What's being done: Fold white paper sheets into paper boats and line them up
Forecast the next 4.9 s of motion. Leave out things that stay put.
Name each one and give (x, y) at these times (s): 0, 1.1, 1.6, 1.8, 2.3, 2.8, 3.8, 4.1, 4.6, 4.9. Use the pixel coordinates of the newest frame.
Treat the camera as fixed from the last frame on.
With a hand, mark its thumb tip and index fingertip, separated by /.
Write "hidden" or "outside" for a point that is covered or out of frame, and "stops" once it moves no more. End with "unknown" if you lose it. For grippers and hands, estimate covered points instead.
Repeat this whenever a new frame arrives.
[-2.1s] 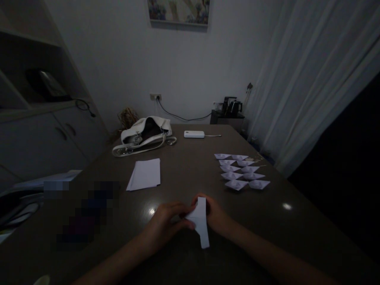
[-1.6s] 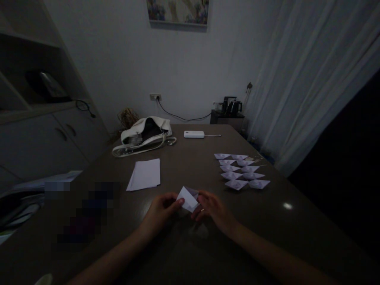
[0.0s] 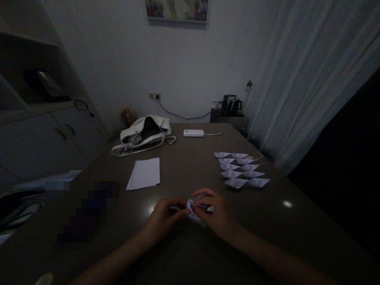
white folded paper boat: (192, 211) (192, 219) (190, 209) (192, 210) (191, 214) (190, 214) (189, 208) (188, 207) (188, 204) (188, 202)
left hand: (190, 211)/(192, 210) (192, 211)/(190, 214) (185, 211)/(189, 209) (185, 215)/(191, 214) (183, 218)/(193, 215) (189, 211)/(187, 212) (188, 200)/(188, 204) (191, 202)/(191, 214) stops
right hand: (193, 207)/(191, 209) (195, 216)/(189, 207) (192, 211)/(191, 209) (195, 204)/(187, 200) (196, 209)/(195, 211) (191, 212)/(191, 209) (192, 204)/(196, 207) (194, 199)/(196, 206) (189, 210)/(190, 219) (190, 210)/(191, 216)

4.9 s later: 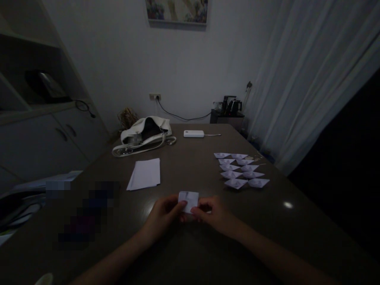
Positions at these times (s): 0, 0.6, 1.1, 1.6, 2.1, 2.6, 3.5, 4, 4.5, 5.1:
white folded paper boat: (188, 203) (190, 220) (191, 224) (189, 223) (189, 222) (189, 222) (191, 223) (191, 216) (192, 213) (192, 211)
left hand: (190, 202)/(190, 208) (182, 215)/(191, 214) (184, 230)/(184, 231) (181, 219)/(180, 221) (180, 218)/(177, 219) (179, 218)/(176, 215) (185, 221)/(185, 212) (183, 222)/(183, 225) (185, 214)/(181, 217) (185, 214)/(189, 220)
right hand: (190, 211)/(191, 216) (204, 220)/(192, 220) (197, 232)/(197, 227) (197, 217)/(197, 219) (198, 215)/(197, 219) (200, 215)/(195, 214) (198, 225)/(195, 214) (199, 218)/(196, 222) (198, 214)/(198, 214) (197, 212)/(191, 220)

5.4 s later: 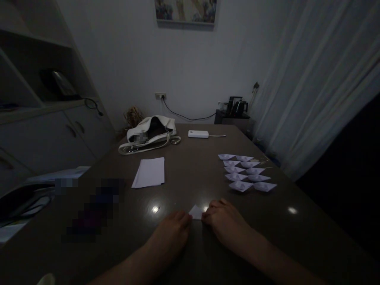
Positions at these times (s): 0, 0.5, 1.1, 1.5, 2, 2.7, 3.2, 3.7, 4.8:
white folded paper boat: (196, 213) (197, 212) (195, 212) (195, 209) (194, 208) (192, 208) (193, 214) (193, 204) (190, 207)
left hand: (186, 226)/(190, 226) (188, 221)/(191, 218) (194, 218)/(194, 210) (195, 210)/(195, 202) (195, 207)/(196, 201) (195, 207)/(189, 200) (194, 208)/(193, 212) (185, 196)/(185, 198) (194, 212)/(192, 198)

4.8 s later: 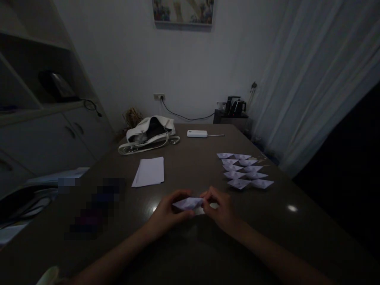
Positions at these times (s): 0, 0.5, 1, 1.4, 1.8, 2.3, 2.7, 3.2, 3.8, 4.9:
white folded paper boat: (189, 204) (192, 206) (190, 204) (191, 211) (192, 210) (196, 216) (192, 210) (196, 209) (195, 207) (193, 212)
left hand: (193, 209)/(191, 196) (193, 209)/(191, 209) (195, 204)/(190, 211) (193, 209)/(195, 211) (194, 211)/(192, 208) (196, 214)/(194, 218) (192, 206)/(190, 213) (196, 207)/(193, 209) (192, 202)/(194, 210) (196, 204)/(198, 210)
right hand: (203, 202)/(206, 204) (194, 206)/(195, 210) (194, 203)/(195, 207) (195, 206)/(194, 199) (194, 207)/(194, 196) (194, 208)/(194, 203) (196, 207)/(191, 198) (194, 203)/(196, 200) (197, 197)/(195, 195) (193, 211)/(192, 200)

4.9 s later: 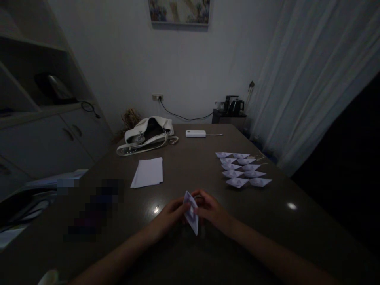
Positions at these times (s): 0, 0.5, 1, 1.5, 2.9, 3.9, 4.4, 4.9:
white folded paper boat: (191, 212) (189, 216) (192, 211) (241, 168) (267, 193) stops
left hand: (194, 203)/(196, 210) (192, 203)/(193, 213) (188, 194)/(187, 211) (188, 198)/(185, 209) (155, 185)/(154, 176) (150, 181)/(153, 178) (153, 184)/(154, 177) (146, 176)/(150, 170)
right hand: (191, 210)/(190, 200) (193, 202)/(190, 197) (200, 194)/(200, 196) (251, 161)/(252, 165) (199, 197)/(197, 200) (186, 203)/(181, 203) (185, 202)/(181, 202) (185, 203)/(179, 193)

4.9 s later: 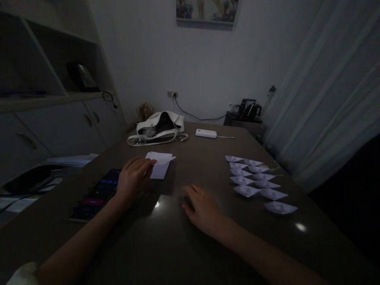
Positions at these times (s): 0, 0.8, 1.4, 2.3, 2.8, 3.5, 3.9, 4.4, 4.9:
white paper sheet: (158, 160) (195, 208) (193, 208) (195, 209) (194, 210) (191, 211) (189, 212) (192, 215) (194, 216)
left hand: (152, 168)/(156, 163) (186, 199)/(187, 195) (177, 207)/(188, 206) (183, 223)/(193, 206) (186, 224)/(195, 210) (185, 227)/(193, 209) (178, 228)/(184, 212) (176, 226)/(181, 229) (183, 234)/(182, 239)
right hand: (187, 203)/(183, 191) (202, 206)/(201, 199) (214, 213)/(204, 212) (207, 220)/(200, 207) (201, 227)/(191, 206) (201, 227)/(192, 205) (193, 233)/(187, 209) (198, 227)/(187, 215) (193, 264)/(192, 236)

